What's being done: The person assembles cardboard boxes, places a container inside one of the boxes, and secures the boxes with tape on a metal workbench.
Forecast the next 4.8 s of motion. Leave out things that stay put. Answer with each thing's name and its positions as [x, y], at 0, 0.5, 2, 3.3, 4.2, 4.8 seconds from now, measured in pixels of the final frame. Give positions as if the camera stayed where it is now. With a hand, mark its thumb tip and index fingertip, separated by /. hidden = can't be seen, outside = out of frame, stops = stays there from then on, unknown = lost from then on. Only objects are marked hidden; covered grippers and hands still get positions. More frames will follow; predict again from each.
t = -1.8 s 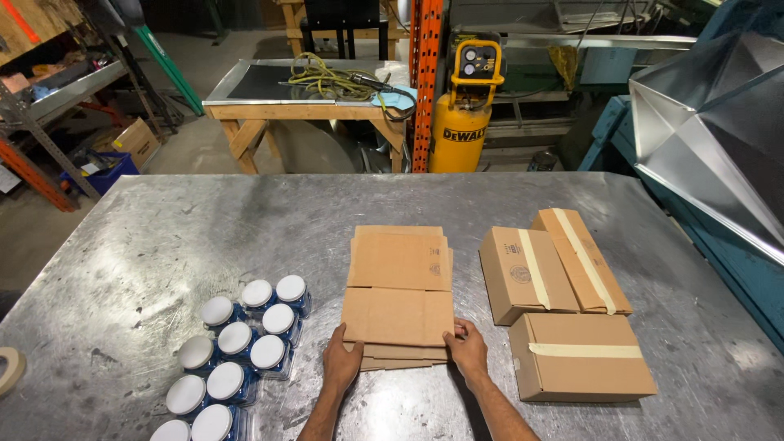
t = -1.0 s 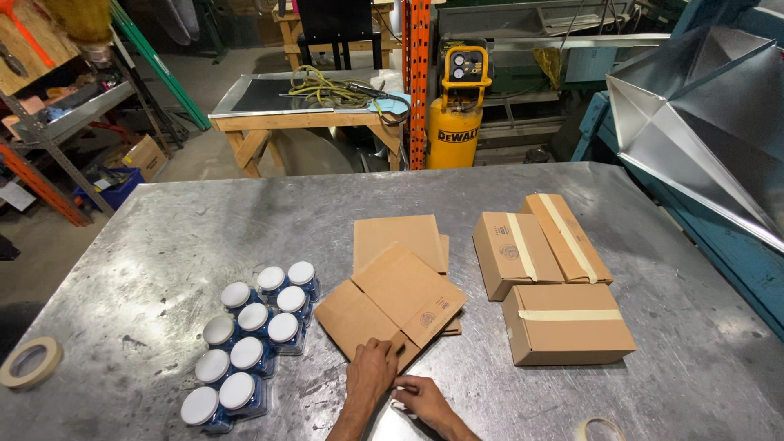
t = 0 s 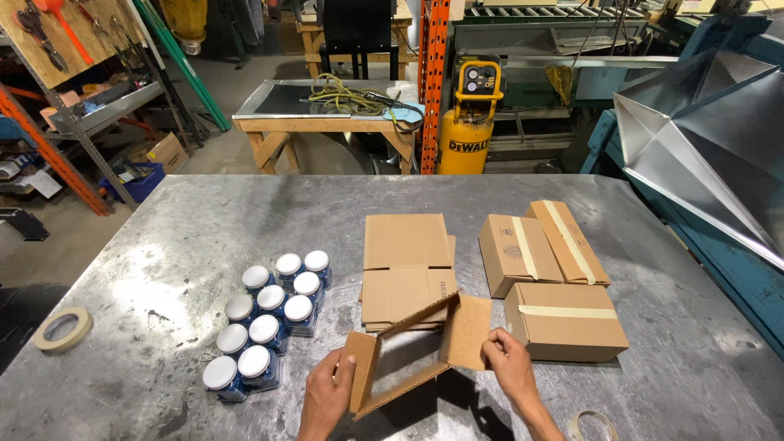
brown cardboard box: [410, 352] [413, 370] [419, 370] [418, 379] stops
left hand: [349, 357]/[353, 354] [344, 355]/[344, 348] [394, 375]/[371, 307] [385, 379]/[381, 353] [388, 392]/[371, 354] outside
right hand: [485, 348]/[486, 356] [497, 373]/[490, 377] [460, 392]/[485, 334] [456, 399]/[454, 361] [452, 379]/[447, 355] [452, 381]/[448, 357]

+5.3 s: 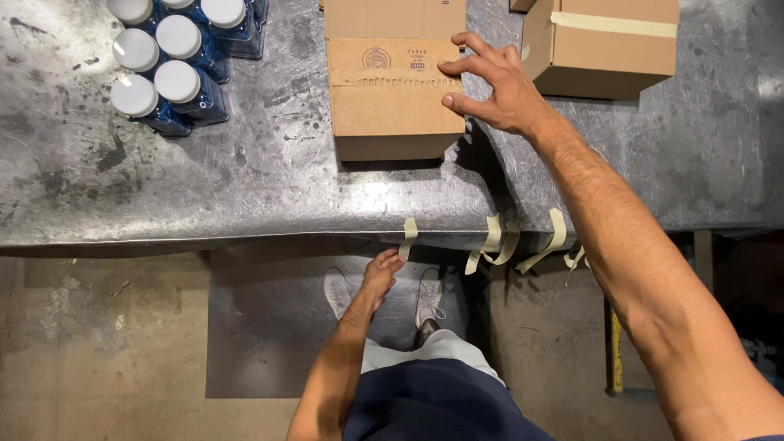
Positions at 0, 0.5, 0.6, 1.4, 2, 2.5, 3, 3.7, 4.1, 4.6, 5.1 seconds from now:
strip of masking tape: [408, 238] [367, 274] [349, 290] [402, 96] [404, 87] [404, 75] [406, 73] [405, 78] [402, 80] [384, 80] [387, 78]
left hand: [404, 258]/[399, 250] [343, 296]/[346, 295] [321, 296]/[339, 286] [343, 79]/[341, 66] [341, 83]/[339, 69] [339, 82]/[320, 52] [348, 81]/[349, 75] [349, 80]/[350, 74] [347, 80]/[340, 61] [335, 67]/[330, 70] [370, 87]/[367, 79]
right hand: [447, 100]/[442, 71] [446, 101]/[440, 68] [447, 103]/[439, 69] [446, 109]/[443, 75] [445, 107]/[441, 73] [445, 104]/[451, 80] [454, 61]/[456, 81] [456, 76]/[462, 86] [462, 87]/[466, 95] [412, 108]/[393, 87] [408, 117]/[380, 87]

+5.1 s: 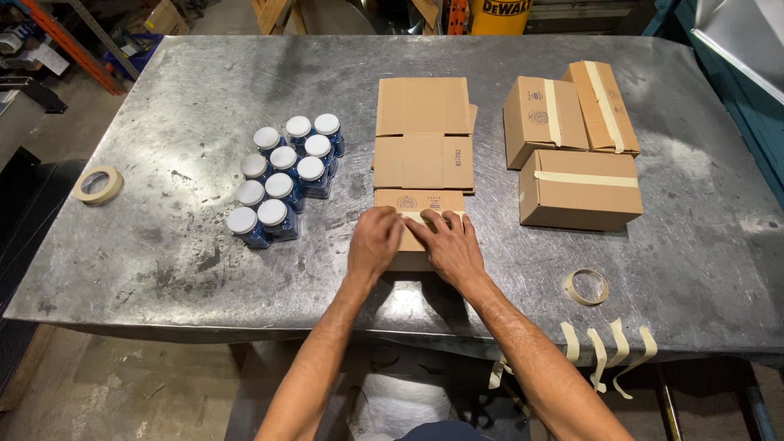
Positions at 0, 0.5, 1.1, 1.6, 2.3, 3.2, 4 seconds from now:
brown cardboard box: [418, 229] [422, 230] [424, 228] [428, 231] [436, 239] [427, 253] [421, 251]
strip of masking tape: [414, 217] [426, 217] [426, 217] [428, 218] [436, 234] hidden hidden
left hand: [402, 222]/[400, 217] [403, 229]/[392, 215] [409, 210]/[379, 205] [383, 209]/[383, 206] [385, 228]/[390, 232] [363, 247]/[366, 237] [360, 254]/[362, 247]
right hand: [429, 243]/[409, 222] [446, 233]/[464, 218] [446, 215]/[473, 203] [474, 212]/[477, 209] [485, 213]/[473, 210] [492, 260]/[484, 249] [474, 248]/[473, 227]

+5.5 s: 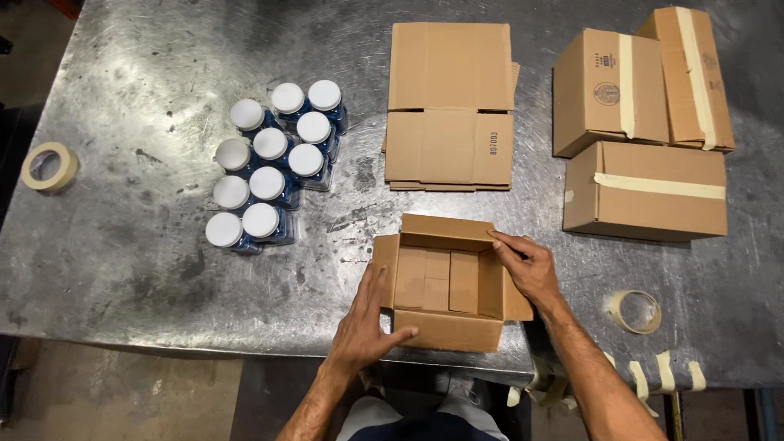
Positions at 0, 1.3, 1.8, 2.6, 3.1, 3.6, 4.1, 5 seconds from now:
blue jar with white lid: [267, 224] [449, 270] [450, 277] [446, 280] [446, 280] [446, 280] [446, 280] hidden
left hand: [419, 330]/[385, 265] [467, 287]/[449, 240] [461, 294]/[447, 257] [341, 247]/[356, 229] [419, 265]/[399, 219] [416, 262]/[400, 222] [393, 270]/[414, 253] [420, 297]/[408, 259]
right hand: [496, 246]/[492, 232] [496, 243]/[489, 233] [496, 244]/[491, 234] [496, 243]/[490, 232] [502, 242]/[502, 215] [501, 280]/[499, 260] [494, 282]/[503, 267] [495, 286]/[496, 270]

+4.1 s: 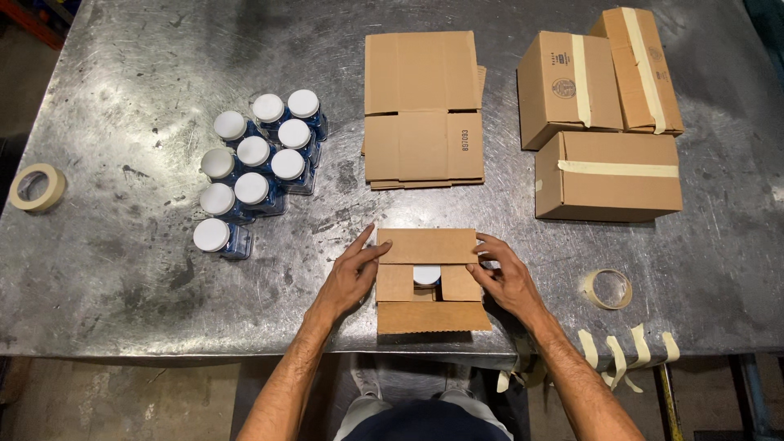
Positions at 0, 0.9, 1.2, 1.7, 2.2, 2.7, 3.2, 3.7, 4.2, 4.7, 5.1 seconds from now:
strip of masking tape: [527, 361] [527, 361] [527, 361] [527, 361] [527, 361] [527, 361] [535, 361] [542, 367] [541, 365] [484, 348] [437, 335]
left hand: [372, 262]/[392, 245] [400, 285]/[386, 251] [404, 283]/[389, 249] [410, 284]/[392, 251] [401, 282]/[375, 258] [377, 324]/[359, 302] [510, 396]/[532, 372] [537, 416]/[537, 408] [535, 409]/[541, 400] [520, 408]/[513, 406] [422, 336]/[425, 324]
right hand: [469, 267]/[476, 252] [471, 272]/[472, 257] [467, 275]/[467, 253] [472, 279]/[473, 257] stops

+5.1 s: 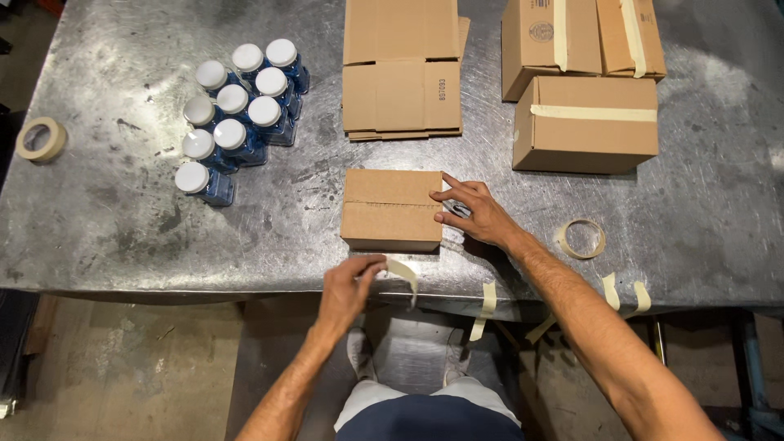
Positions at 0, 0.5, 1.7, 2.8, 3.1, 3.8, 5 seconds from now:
strip of masking tape: [403, 276] [372, 201] [369, 216] [373, 218] [369, 215] [374, 212] [409, 200]
left hand: [381, 269]/[385, 258] [360, 204]/[353, 183] [357, 202]/[347, 188] [357, 198]/[352, 200] [356, 202]/[338, 173] [376, 211]/[370, 212] [421, 202]/[424, 176]

